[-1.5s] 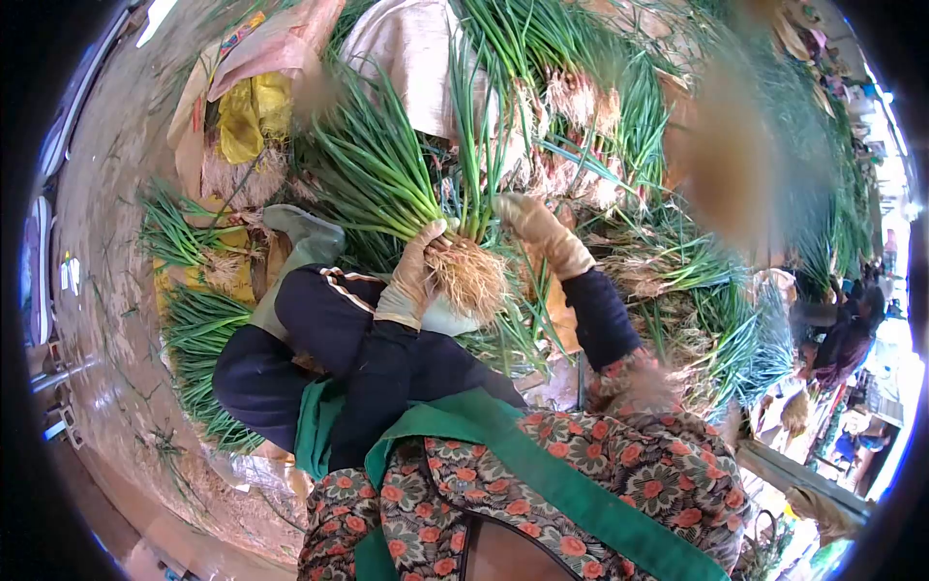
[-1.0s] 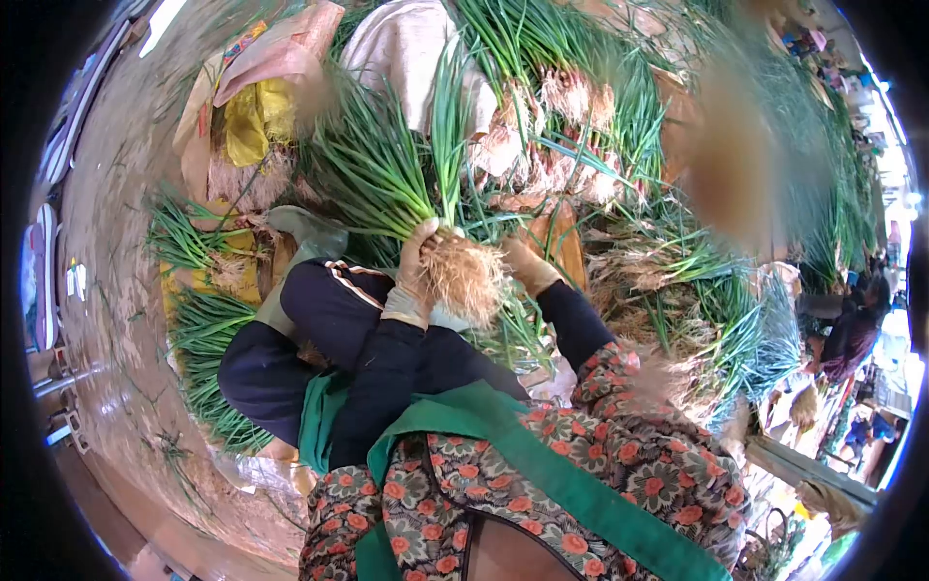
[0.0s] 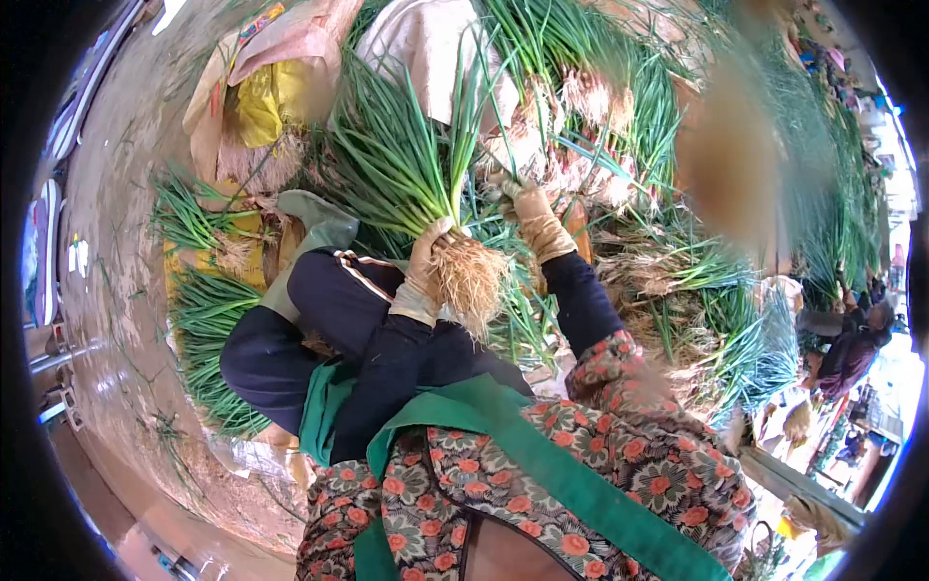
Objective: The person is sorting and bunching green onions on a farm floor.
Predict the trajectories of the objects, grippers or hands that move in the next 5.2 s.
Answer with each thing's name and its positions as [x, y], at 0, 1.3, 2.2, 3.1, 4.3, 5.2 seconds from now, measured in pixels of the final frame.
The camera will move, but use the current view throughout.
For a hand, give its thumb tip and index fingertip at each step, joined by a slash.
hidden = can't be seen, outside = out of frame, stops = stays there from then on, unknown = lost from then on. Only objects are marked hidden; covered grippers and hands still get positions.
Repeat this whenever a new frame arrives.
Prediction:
large bunch of green onions: [421, 200] [421, 197] [386, 191] [418, 182] [408, 179] [422, 188]
left hand: [442, 222]/[450, 224] [443, 219]/[447, 218] [389, 214]/[414, 193] [432, 204]/[444, 202] [412, 203]/[440, 191] [446, 208]/[454, 210]
right hand: [498, 183]/[491, 182] [488, 174]/[480, 184] [508, 219]/[510, 215] [478, 217]/[471, 205] [536, 191]/[535, 182] [499, 172]/[473, 183]

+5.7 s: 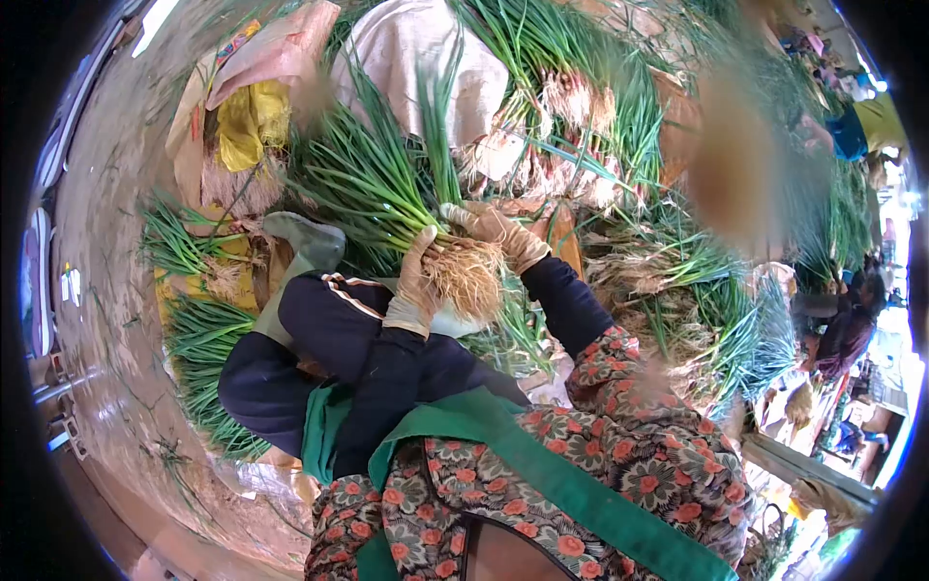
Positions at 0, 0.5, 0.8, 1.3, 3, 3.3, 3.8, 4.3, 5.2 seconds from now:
left hand: [430, 229]/[442, 230] [436, 230]/[446, 237] [426, 234]/[447, 231] [421, 236]/[440, 234] [425, 239]/[436, 238] [430, 241]/[441, 241] [424, 237]/[441, 239] [438, 241]/[444, 247] [432, 237]/[430, 248]
right hand: [451, 204]/[447, 202] [470, 197]/[467, 201] [484, 184]/[480, 188] [447, 187]/[454, 184] [471, 192]/[464, 203] [470, 196]/[464, 196] [484, 177]/[475, 185] [448, 212]/[467, 208] [453, 203]/[450, 209]

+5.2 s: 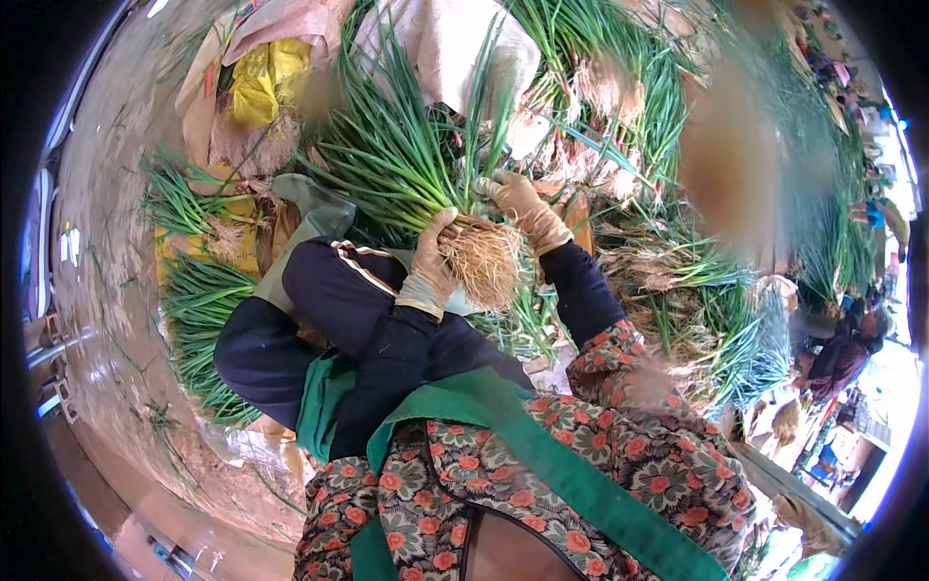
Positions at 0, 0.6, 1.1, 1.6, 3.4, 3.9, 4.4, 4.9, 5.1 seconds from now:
large bunch of green onions: [427, 190] [427, 190] [434, 187] [419, 162] [430, 187] [431, 194] [434, 190] [455, 170] [432, 178]
left hand: [453, 211]/[450, 222] [448, 210]/[461, 211] [438, 208]/[457, 212] [412, 190]/[443, 179] [445, 208]/[466, 208] [453, 214]/[476, 217] [447, 212]/[470, 214] [459, 210]/[486, 208] [445, 216]/[474, 210]
right hand: [477, 178]/[472, 184] [477, 191]/[472, 198] [471, 208]/[466, 196] [558, 85]/[565, 78] [504, 208]/[505, 201] [466, 190]/[475, 180] [494, 199]/[498, 189] [450, 279]/[464, 205] [457, 266]/[478, 190]

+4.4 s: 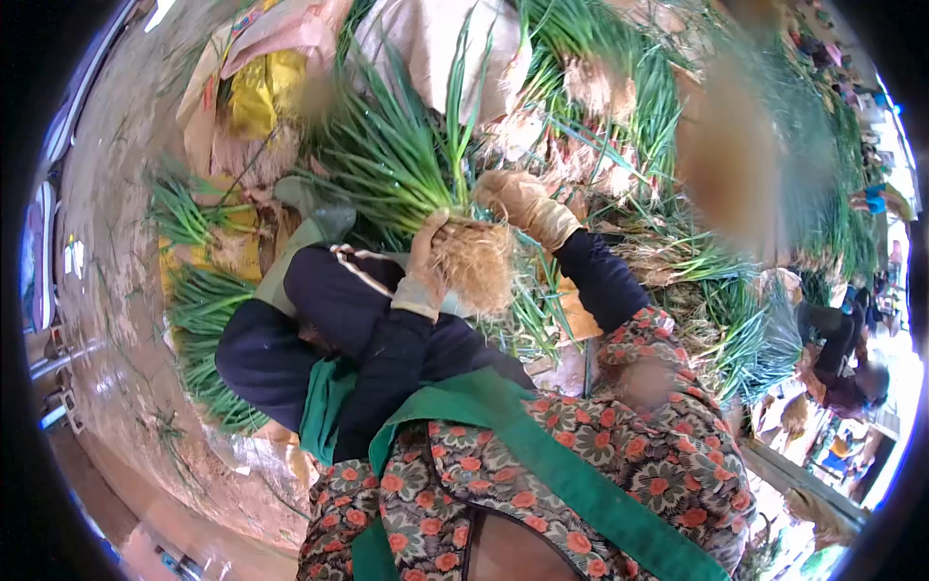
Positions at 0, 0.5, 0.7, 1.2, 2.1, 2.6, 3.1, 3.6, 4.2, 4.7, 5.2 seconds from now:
large bunch of green onions: [428, 192] [445, 169] [424, 179] [359, 138] [395, 165] [119, 289] [116, 392] [232, 330] [217, 318] hidden hidden
white woven sack: [438, 54] [438, 54] [438, 54] [438, 54] [438, 54] [438, 54] [438, 54] [438, 54] [438, 54] [435, 55] outside
left hand: [441, 213]/[464, 214] [452, 209]/[479, 207] [438, 216]/[468, 209] [406, 197]/[394, 181] [372, 269]/[391, 256] [202, 375]/[214, 352] [121, 401]/[120, 381] [281, 289]/[277, 274] [218, 309]/[221, 305] [507, 91]/[510, 67] outside
right hand: [487, 199]/[491, 189] [443, 275]/[454, 203] [450, 263]/[470, 189] [557, 296]/[544, 308] [458, 265]/[460, 243] [539, 241]/[529, 252] [524, 273]/[524, 275] [555, 301]/[552, 299] [556, 157]/[551, 147] [547, 66]/[550, 66] [623, 137]/[610, 126]

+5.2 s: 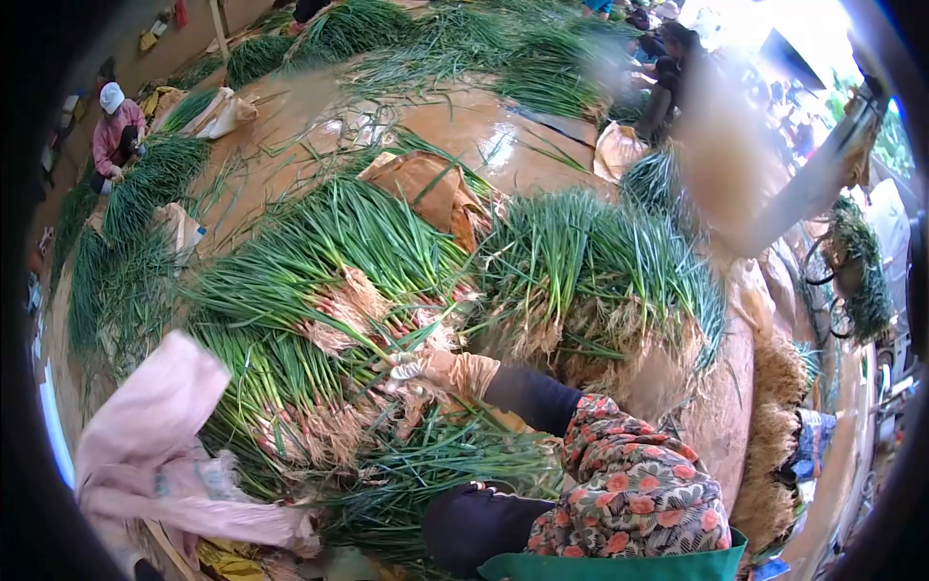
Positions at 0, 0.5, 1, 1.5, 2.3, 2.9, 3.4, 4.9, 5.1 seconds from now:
white woven sack: [160, 450] [200, 515] [214, 525] stops
small bunch of green onions: hidden hidden [356, 401] [368, 410] [293, 455] [340, 461] [346, 470] [323, 477] [339, 467]
left hand: [160, 461]/[162, 457] [255, 491]/[264, 482] [373, 435]/[385, 435] [385, 437]/[405, 433] [312, 448]/[323, 438] [357, 469]/[364, 460] [355, 477]/[367, 474] [344, 469]/[353, 467] [366, 464]/[378, 471]
right hand: [394, 372]/[379, 370] [365, 431]/[371, 441] [369, 417]/[370, 405] [391, 429]/[379, 413] [313, 370]/[315, 357] [385, 460]/[382, 454] [353, 453]/[357, 469] [317, 408]/[322, 395] [362, 460]/[361, 453]

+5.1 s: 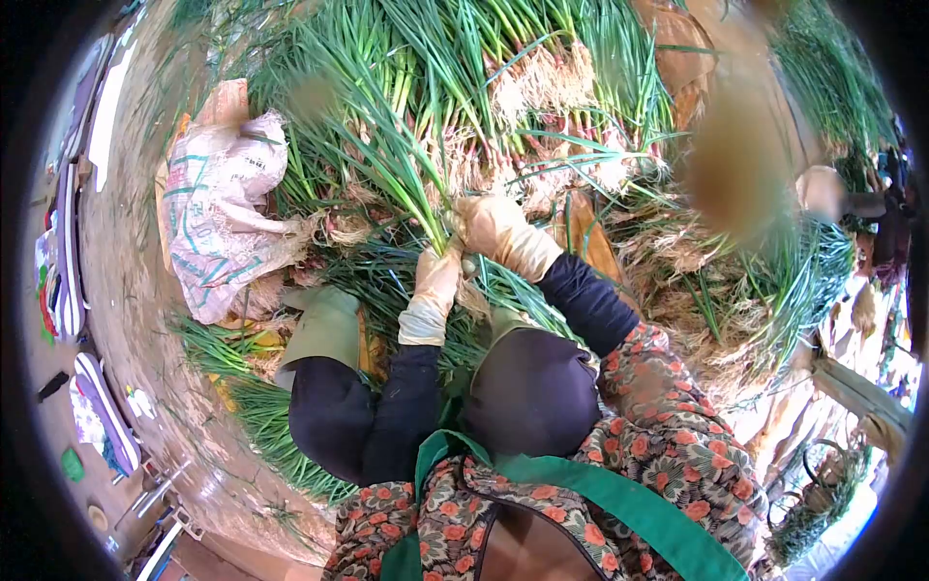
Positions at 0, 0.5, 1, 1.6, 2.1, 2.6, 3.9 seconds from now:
small bunch of green onions: [424, 215] [399, 218] [413, 221] [414, 220] [394, 203] [404, 207] [397, 220]
left hand: [458, 231]/[465, 247] [437, 229]/[449, 226] [442, 225]/[454, 222] [432, 232]/[439, 253] [402, 227]/[432, 205] [443, 213]/[454, 202] [430, 234]/[433, 228]
right hand: [453, 224]/[457, 215] [491, 152]/[508, 148] [454, 243]/[450, 237] [436, 188]/[431, 208] [547, 229]/[541, 213] [641, 110]/[627, 114] [650, 165]/[648, 153]

